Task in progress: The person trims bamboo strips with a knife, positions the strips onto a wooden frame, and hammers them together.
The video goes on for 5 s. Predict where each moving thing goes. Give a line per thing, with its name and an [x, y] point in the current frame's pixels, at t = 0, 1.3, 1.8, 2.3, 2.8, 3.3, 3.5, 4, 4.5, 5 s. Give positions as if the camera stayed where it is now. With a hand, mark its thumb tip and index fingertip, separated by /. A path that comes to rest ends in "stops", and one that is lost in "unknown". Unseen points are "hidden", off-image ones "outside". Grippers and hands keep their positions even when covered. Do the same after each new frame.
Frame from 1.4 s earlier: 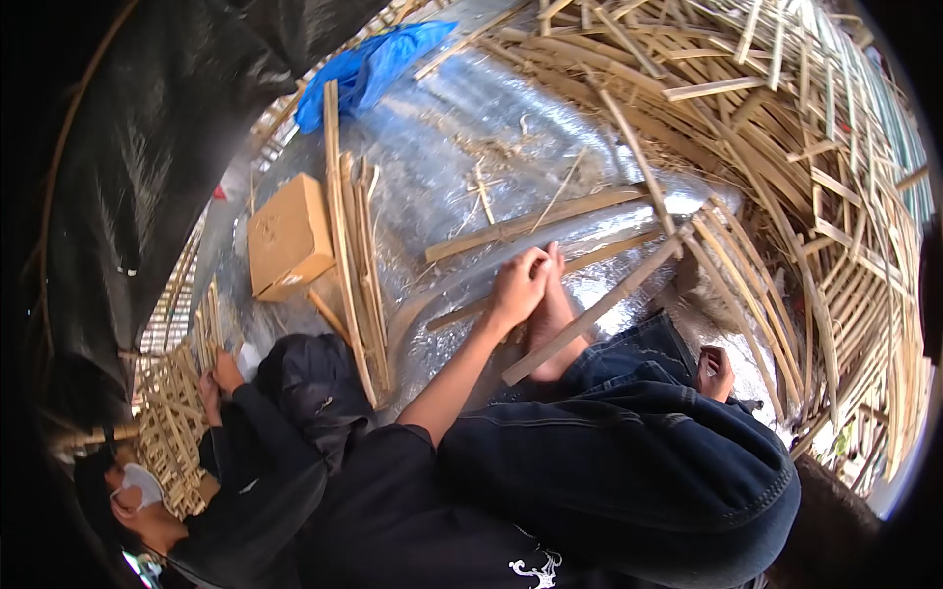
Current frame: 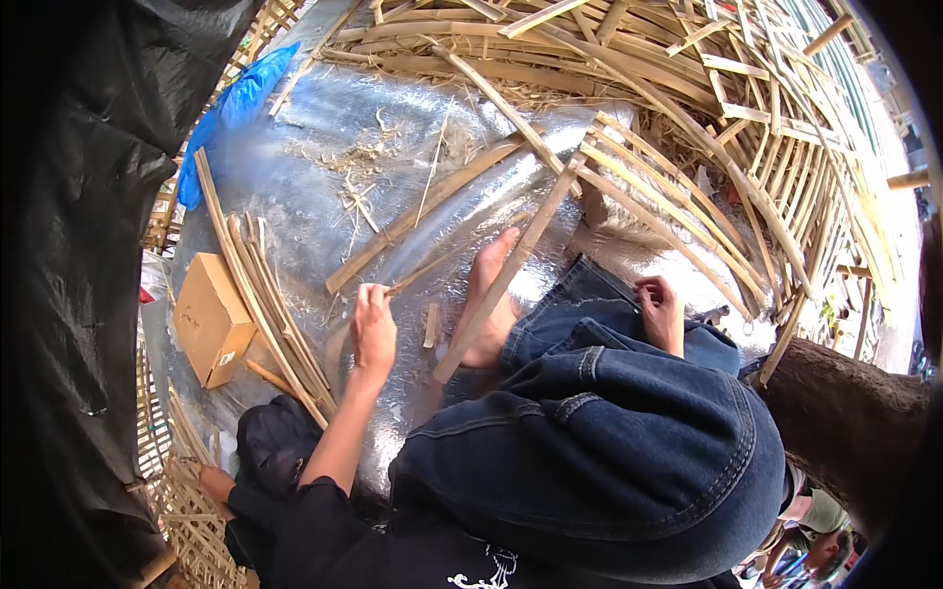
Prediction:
flat bamboo strip: [442, 258] [671, 200] [729, 195] [706, 241] [718, 211] [672, 191] [621, 162] [660, 152] [663, 156] [651, 132]
thin bamboo sliver: hidden hidden hidden hidden [666, 229] [608, 210] [603, 187] [765, 267] stops
left hand: [386, 300]/[385, 289] [535, 254]/[528, 231] [637, 271]/[628, 274] [638, 283]/[633, 303] [645, 281]/[641, 296] [614, 258]/[606, 272] [596, 229]/[594, 251] [631, 252]/[637, 253] [647, 149]/[650, 185] [660, 146]/[653, 199]
right hand: [643, 286]/[640, 285] [762, 192]/[745, 166] [696, 242]/[680, 230] [683, 273]/[670, 262] [685, 268]/[677, 260] [658, 280]/[646, 280] [628, 265]/[618, 263] [711, 265]/[710, 251] [642, 260]/[638, 254] [648, 251]/[634, 256]

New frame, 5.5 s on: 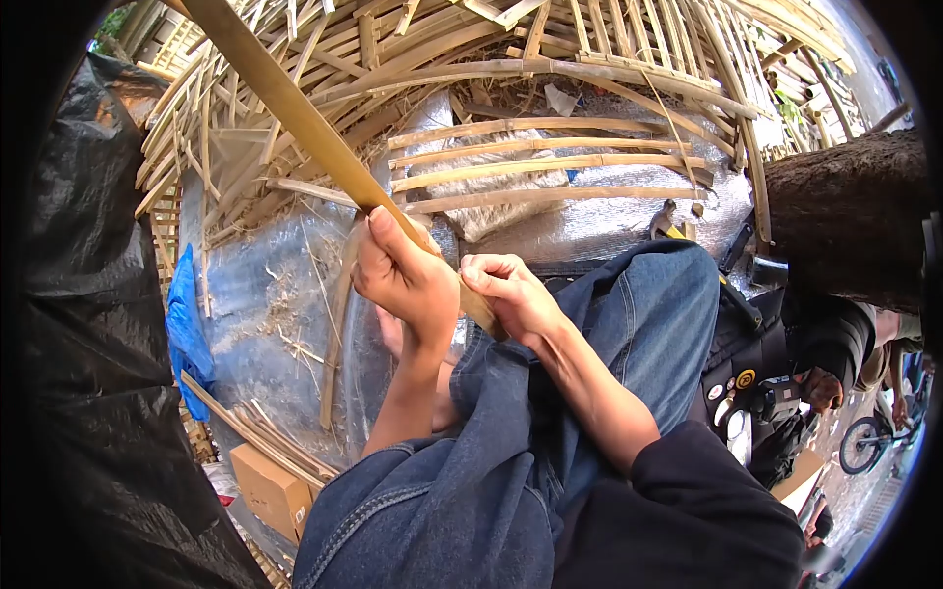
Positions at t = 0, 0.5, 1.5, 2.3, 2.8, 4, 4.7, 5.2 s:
flat bamboo strip: [346, 169] [306, 237] [277, 273] [486, 284] [548, 244] [500, 194] [500, 199] [502, 175]
black-handled knife: [738, 246] [738, 246] [738, 246] [738, 246] [741, 248] [754, 211] [759, 224] [519, 232]
left hand: [367, 215]/[413, 243] [251, 245]/[332, 238] [229, 273]/[307, 295] [397, 267]/[382, 222] [495, 294]/[493, 320] [465, 275]/[481, 307] [470, 272]/[480, 305] [457, 270]/[458, 320]
right hand: [465, 271]/[465, 288] [440, 306]/[423, 317] [417, 332]/[415, 304] [507, 306]/[528, 281] [736, 240]/[753, 254] [732, 212]/[738, 210] [742, 216]/[752, 210] [519, 256]/[553, 238]

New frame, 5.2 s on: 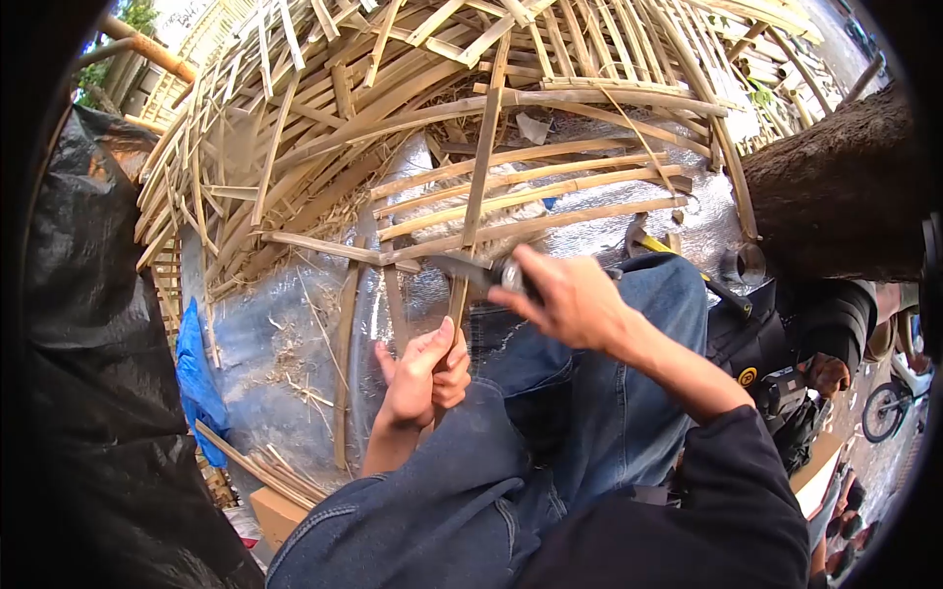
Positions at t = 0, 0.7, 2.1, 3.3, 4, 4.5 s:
flat bamboo strip: [473, 221] [461, 251] [453, 264] [466, 287] [459, 290] [457, 289]
black-handled knife: [494, 274] [491, 260] [487, 260] [509, 254] [520, 240] [494, 277]
right hand: [496, 297]/[529, 275] [500, 277]/[523, 246] [490, 278]/[517, 246] [504, 272]/[526, 243] [515, 258]/[541, 241] [494, 291]/[519, 267]

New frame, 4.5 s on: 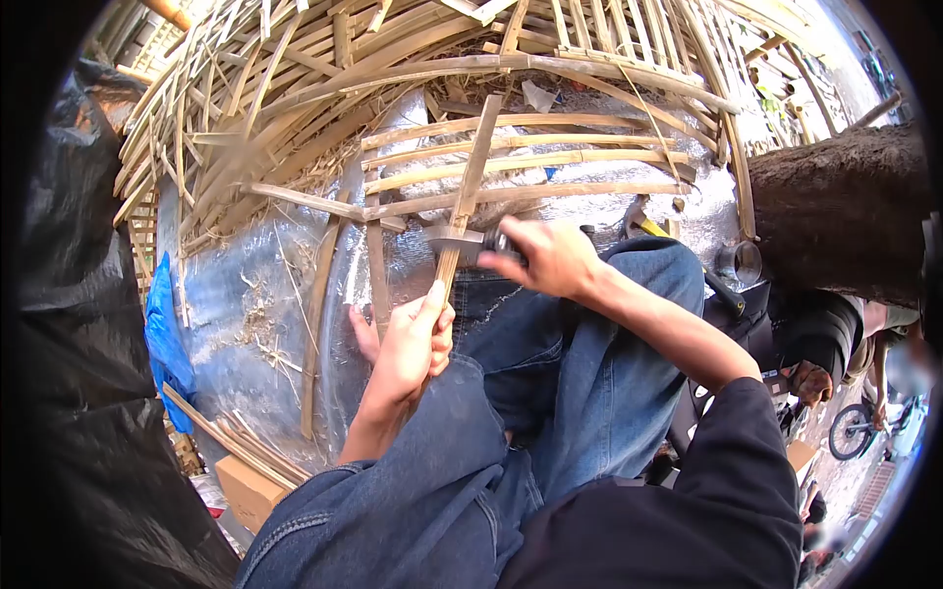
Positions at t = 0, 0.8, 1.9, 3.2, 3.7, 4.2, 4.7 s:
flat bamboo strip: [449, 250] [456, 268] [446, 245] [473, 240] [462, 227] [494, 225] [475, 224]
black-handled knife: [489, 241] [498, 194] [477, 228] [520, 178] [578, 115] [557, 151] [593, 110]
left hand: [436, 278]/[440, 322] [446, 281]/[453, 324] [426, 280]/[427, 323] [447, 283]/[443, 326] [433, 288]/[430, 331] [457, 287]/[452, 333] [441, 290]/[441, 336]
right hand: [487, 257]/[516, 233] [499, 210]/[525, 191] [475, 247]/[501, 232] [510, 200]/[537, 183] [564, 123]/[586, 133] [543, 162]/[566, 167] [579, 118]/[603, 129]

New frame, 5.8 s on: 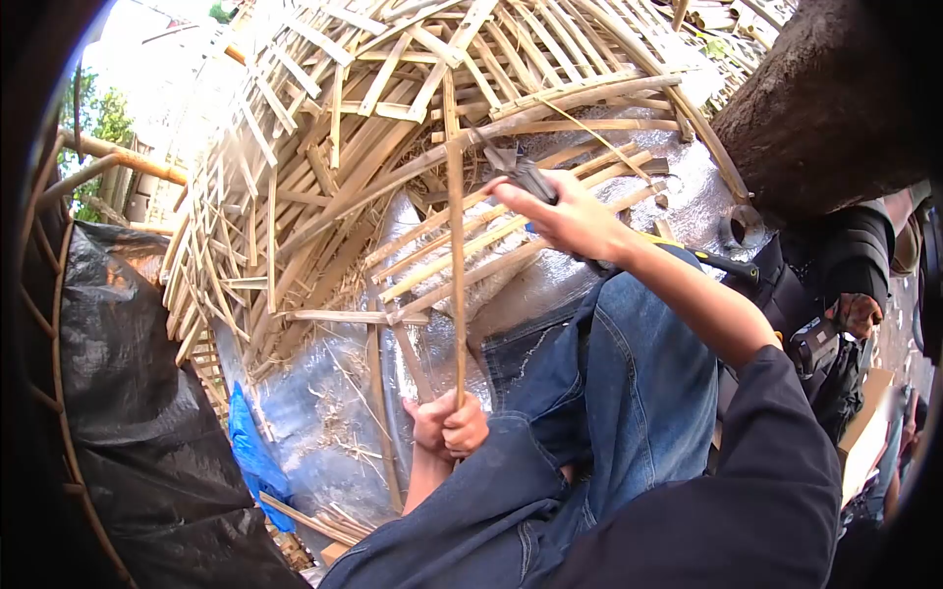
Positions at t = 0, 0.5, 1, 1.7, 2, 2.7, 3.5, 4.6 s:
flat bamboo strip: [458, 265] [479, 273] [355, 320] [258, 397] [291, 396] [633, 80] [613, 319] [640, 266]
black-handled knife: [519, 171] [541, 139] [641, 165] [697, 185] stops
slatted bamboo frame: [494, 233] [494, 233] [494, 233] [494, 233] [494, 233] [494, 233] [481, 240] [441, 154]
left hand: [445, 386]/[442, 424] [482, 391]/[502, 393] [382, 390]/[395, 384] [220, 398]/[219, 411] [223, 418]/[219, 409] [426, 385]/[418, 373] [400, 368]/[416, 367] [325, 283]/[348, 290]
right hand: [497, 193]/[501, 211] [484, 164]/[490, 179] [670, 151]/[673, 165] [494, 316]/[491, 294] [459, 381]/[440, 372] unknown

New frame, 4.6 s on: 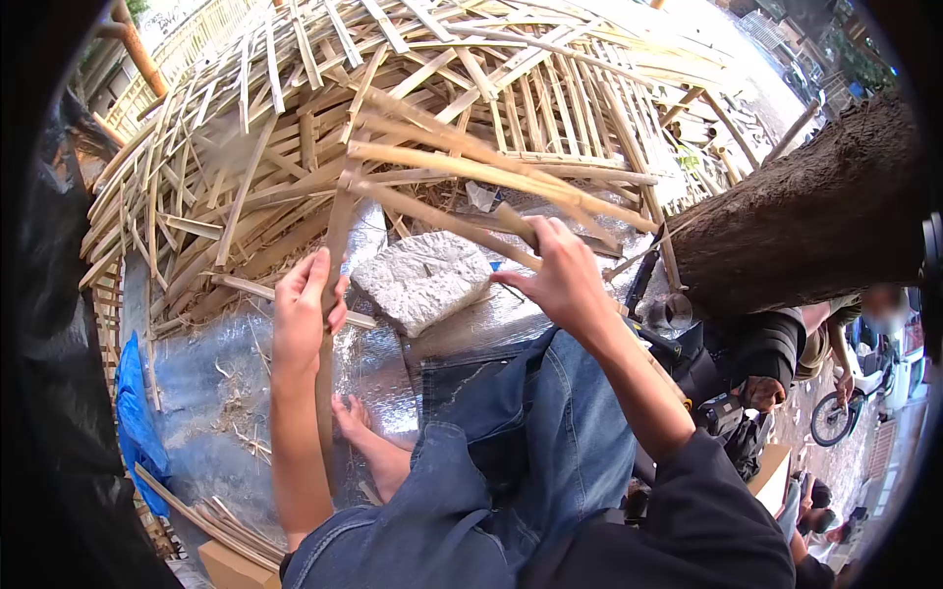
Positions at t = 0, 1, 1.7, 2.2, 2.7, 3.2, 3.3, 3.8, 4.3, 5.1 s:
flat bamboo strip: [616, 317] [565, 305] [561, 323] [565, 324] [579, 324] [524, 281] [516, 267] [513, 293] [512, 298] [527, 308]
slatted bamboo frame: [471, 174] [469, 235] [466, 246] [466, 246] [471, 244] [471, 242] [474, 242] [474, 243] [476, 243] [496, 246]
left hand: [324, 250]/[341, 267] [371, 309]/[375, 311] [355, 281]/[361, 269] [361, 297]/[358, 287] [379, 342]/[389, 359] [389, 337]/[395, 350] [386, 336]/[382, 339] [395, 311]/[386, 280] [394, 314]/[390, 286] [399, 313]/[393, 293]
right hand: [499, 276]/[528, 227] [475, 287]/[490, 279] [491, 292]/[499, 259] [492, 294]/[492, 274] [500, 281]/[505, 269] [429, 269]/[444, 265] [410, 263]/[425, 257] [408, 285]/[417, 275] [405, 287]/[415, 282] [420, 305]/[422, 292]

